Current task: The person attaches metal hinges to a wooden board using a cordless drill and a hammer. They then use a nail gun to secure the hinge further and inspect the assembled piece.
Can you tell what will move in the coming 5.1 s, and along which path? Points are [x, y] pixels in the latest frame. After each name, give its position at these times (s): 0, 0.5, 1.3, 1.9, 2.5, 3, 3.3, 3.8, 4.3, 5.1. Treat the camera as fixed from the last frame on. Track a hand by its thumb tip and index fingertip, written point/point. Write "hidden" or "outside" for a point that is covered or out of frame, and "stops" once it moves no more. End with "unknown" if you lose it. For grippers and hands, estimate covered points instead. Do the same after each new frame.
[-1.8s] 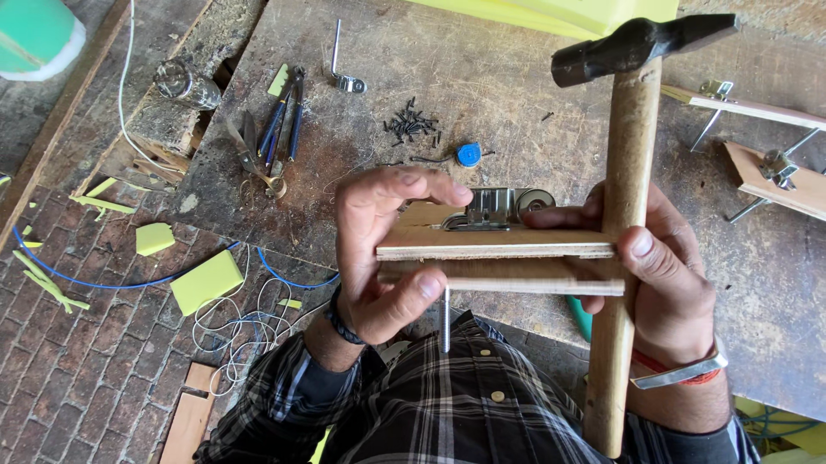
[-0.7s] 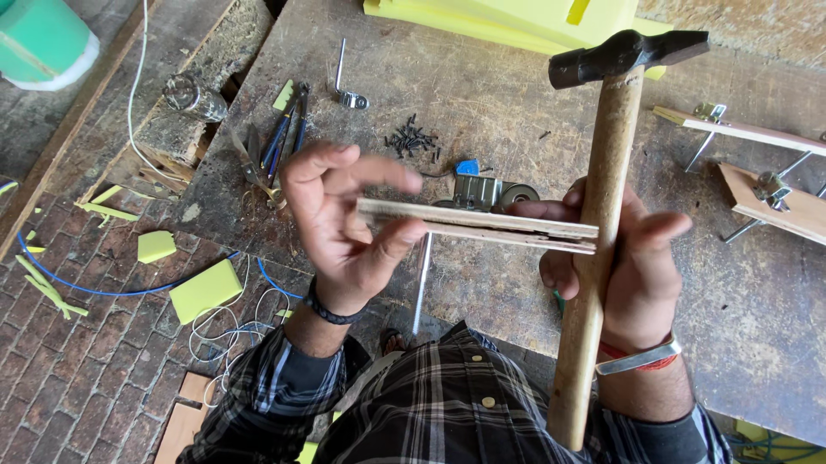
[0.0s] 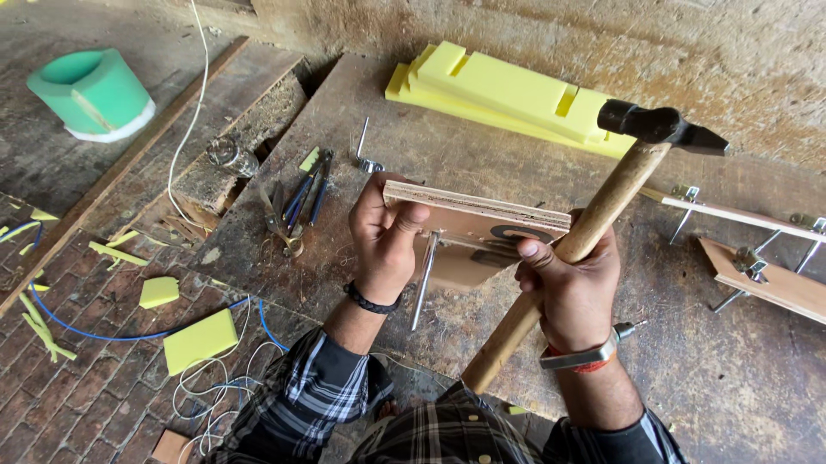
plywood board with hinge, marked GOLD: [475, 232] [401, 308] [451, 331] [514, 323] stops
wooden-handled hammer: [587, 232] [543, 328] [525, 330] stops
left hand: [420, 203]/[414, 195] [452, 222]/[440, 234] [493, 314]/[479, 311] [539, 319]/[543, 307] [580, 384]/[582, 370] [709, 390]/[708, 380] [812, 440]/[822, 427] [822, 431]/[824, 415] outside [809, 441]/[813, 434]
right hand: [523, 241]/[565, 221] [526, 328]/[539, 326] [547, 446]/[557, 444] outside outside outside outside [725, 448]/[722, 449] [606, 400]/[600, 386] outside

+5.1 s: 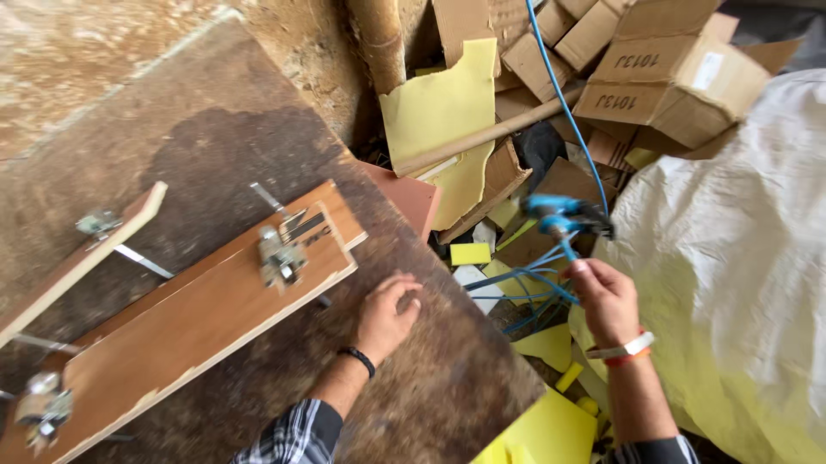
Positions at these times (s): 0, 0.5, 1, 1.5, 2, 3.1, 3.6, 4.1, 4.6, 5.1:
blue pneumatic nail gun with hose: [565, 217] [384, 405] [222, 428] outside outside outside outside outside outside outside
left hand: [417, 304]/[418, 289] [306, 383]/[367, 384] [240, 437]/[226, 435] outside outside outside outside outside outside outside
right hand: [576, 265]/[564, 275] [425, 453]/[415, 449] outside outside/[147, 463] outside outside outside outside outside outside

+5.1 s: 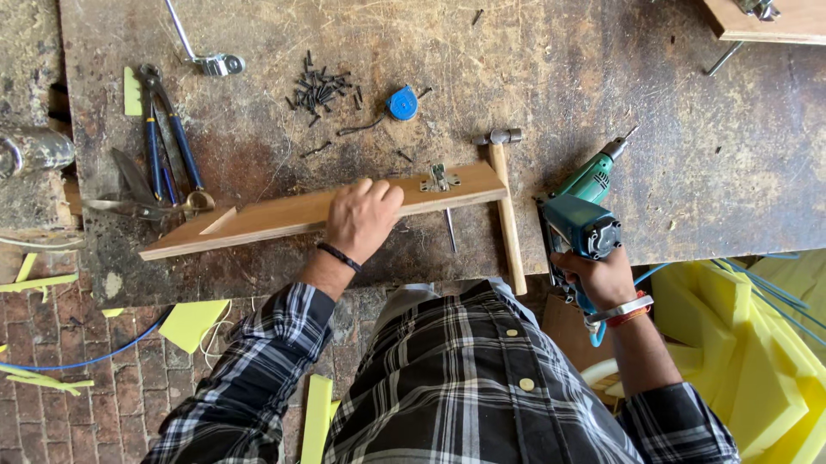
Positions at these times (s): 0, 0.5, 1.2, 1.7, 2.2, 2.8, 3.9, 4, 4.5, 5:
plywood board with hinge, marked GOLD: [323, 214] [330, 223] [332, 223] [330, 218] [317, 190] [313, 163] [347, 146] [356, 132] [323, 89] [255, 95]
wooden-handled hammer: [506, 206] [506, 206] [506, 206] [506, 206] [506, 206] [506, 206] [506, 206] [506, 206] [506, 206] [515, 183]
blue pneumatic nail gun with hose: [578, 235] [513, 204] [485, 199] [510, 219] [538, 228] [450, 264] [535, 187] [547, 157] [574, 139] [574, 139]
left hand: [394, 197]/[384, 204] [394, 229]/[406, 217] [401, 227]/[413, 213] [401, 221]/[415, 207] [406, 184]/[401, 172] [410, 134]/[391, 129] [390, 99]/[357, 109] [372, 78]/[339, 97] [252, 103]/[257, 89] [160, 98]/[165, 86]
right hand: [555, 259]/[563, 251] [527, 225]/[519, 217] [533, 206]/[542, 206] [551, 210]/[543, 204] [523, 240]/[534, 241] [492, 276]/[480, 238] [536, 226]/[564, 196] [530, 190]/[562, 160] [487, 141]/[492, 118] [468, 152]/[466, 128]

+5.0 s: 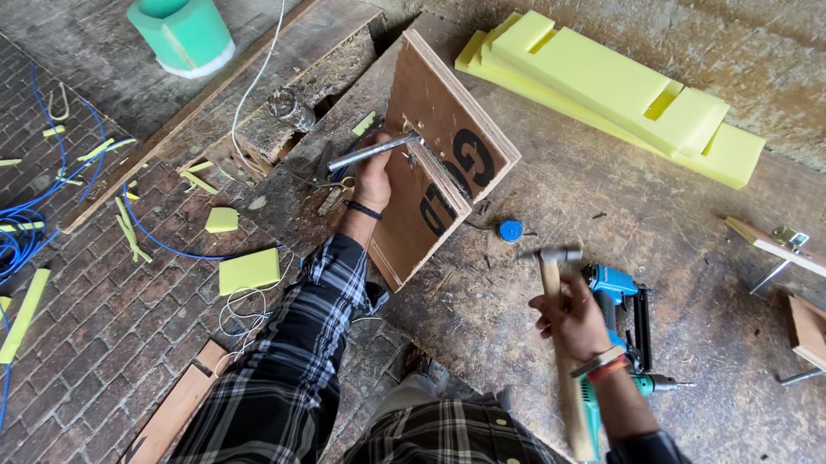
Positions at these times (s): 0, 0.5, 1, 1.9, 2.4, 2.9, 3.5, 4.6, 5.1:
plywood board with hinge, marked GOLD: [432, 168] [440, 157] [446, 155] [453, 158] [445, 161] [443, 193] [427, 246] [456, 283] [449, 284]
wooden-handled hammer: [563, 338] [515, 289] [500, 285] [496, 287] [533, 297] [555, 344] [564, 334] stops
blue pneumatic nail gun with hose: [619, 309] [619, 309] [619, 309] [619, 309] [619, 309] [619, 309] [639, 299] [572, 344] [571, 356]
left hand: [386, 136]/[391, 133] [396, 125]/[402, 115] [396, 128]/[409, 127] [405, 132]/[415, 132] [396, 137]/[406, 137] [432, 212]/[397, 206] [437, 191]/[419, 211] [504, 237]/[468, 247] [491, 231]/[461, 249]
right hand: [539, 299]/[549, 284] [516, 266]/[516, 227] [517, 263]/[517, 220] [516, 256]/[528, 210] [543, 262]/[553, 233] [548, 313]/[560, 297] [604, 304]/[635, 294] [536, 397]/[543, 358] [532, 404]/[544, 380]

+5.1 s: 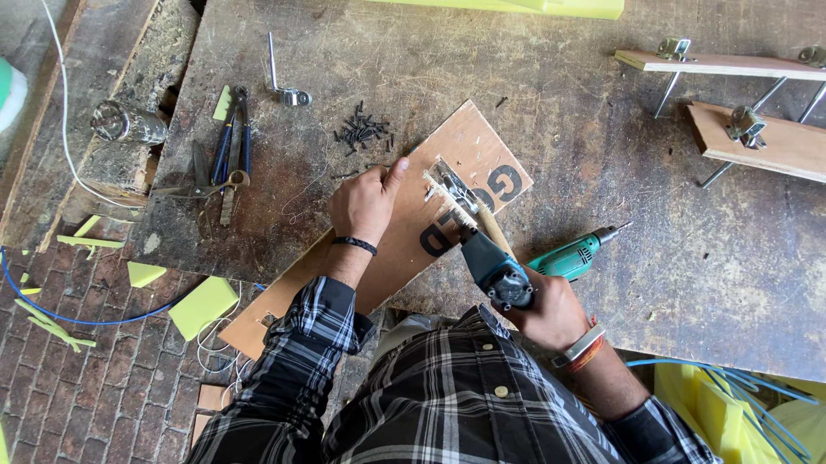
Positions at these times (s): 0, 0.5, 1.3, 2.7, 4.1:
plywood board with hinge, marked GOLD: [387, 235] [383, 270] [397, 282] [384, 250] [344, 272]
blue pneumatic nail gun with hose: [497, 271] [510, 270] [525, 264] [594, 263] outside
left hand: [403, 165]/[385, 195] [402, 231]/[406, 266] [416, 251]/[417, 283] [408, 192]/[423, 217] [415, 206]/[387, 220]
right hand: [505, 308]/[508, 281] [492, 304]/[495, 269] [496, 302]/[504, 261] [577, 295]/[594, 287] [631, 274]/[634, 272]

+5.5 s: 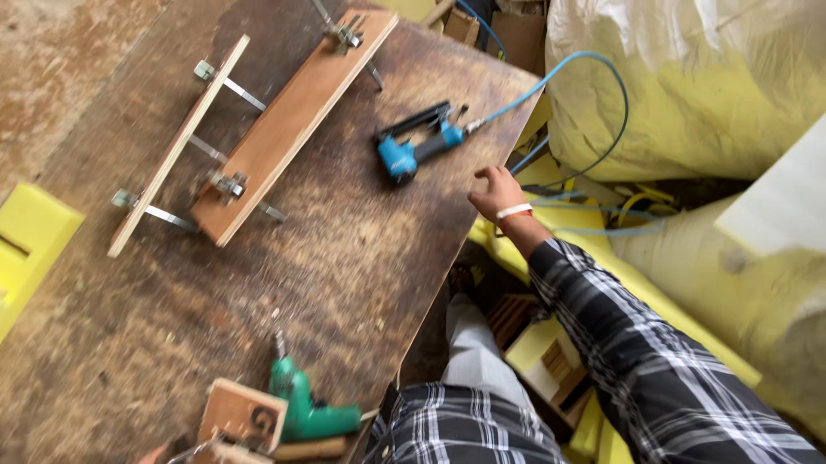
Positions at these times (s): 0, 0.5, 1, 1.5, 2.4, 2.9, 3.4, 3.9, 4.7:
plywood board with hinge, marked GOLD: [239, 428] hidden hidden hidden hidden outside outside outside outside
wooden-handled hammer: [307, 450] [307, 450] [307, 450] [307, 450] [307, 450] [307, 450] [307, 450] [307, 450] [261, 406]
blue pneumatic nail gun with hose: [417, 144] [411, 165] [523, 71] [567, 171] [486, 107] hidden hidden hidden hidden
left hand: [178, 415]/[161, 418] [333, 280]/[325, 268] [420, 277]/[372, 232] [415, 290]/[365, 248] [415, 288]/[366, 245] [377, 258]/[362, 238] outside outside outside
right hand: [472, 196]/[479, 175] [465, 181]/[461, 163] [537, 135]/[548, 143] [584, 109]/[592, 112] [528, 82]/[529, 76] [428, 210]/[427, 206] [336, 378]/[324, 360] [355, 379]/[325, 369] [346, 339]/[363, 332]

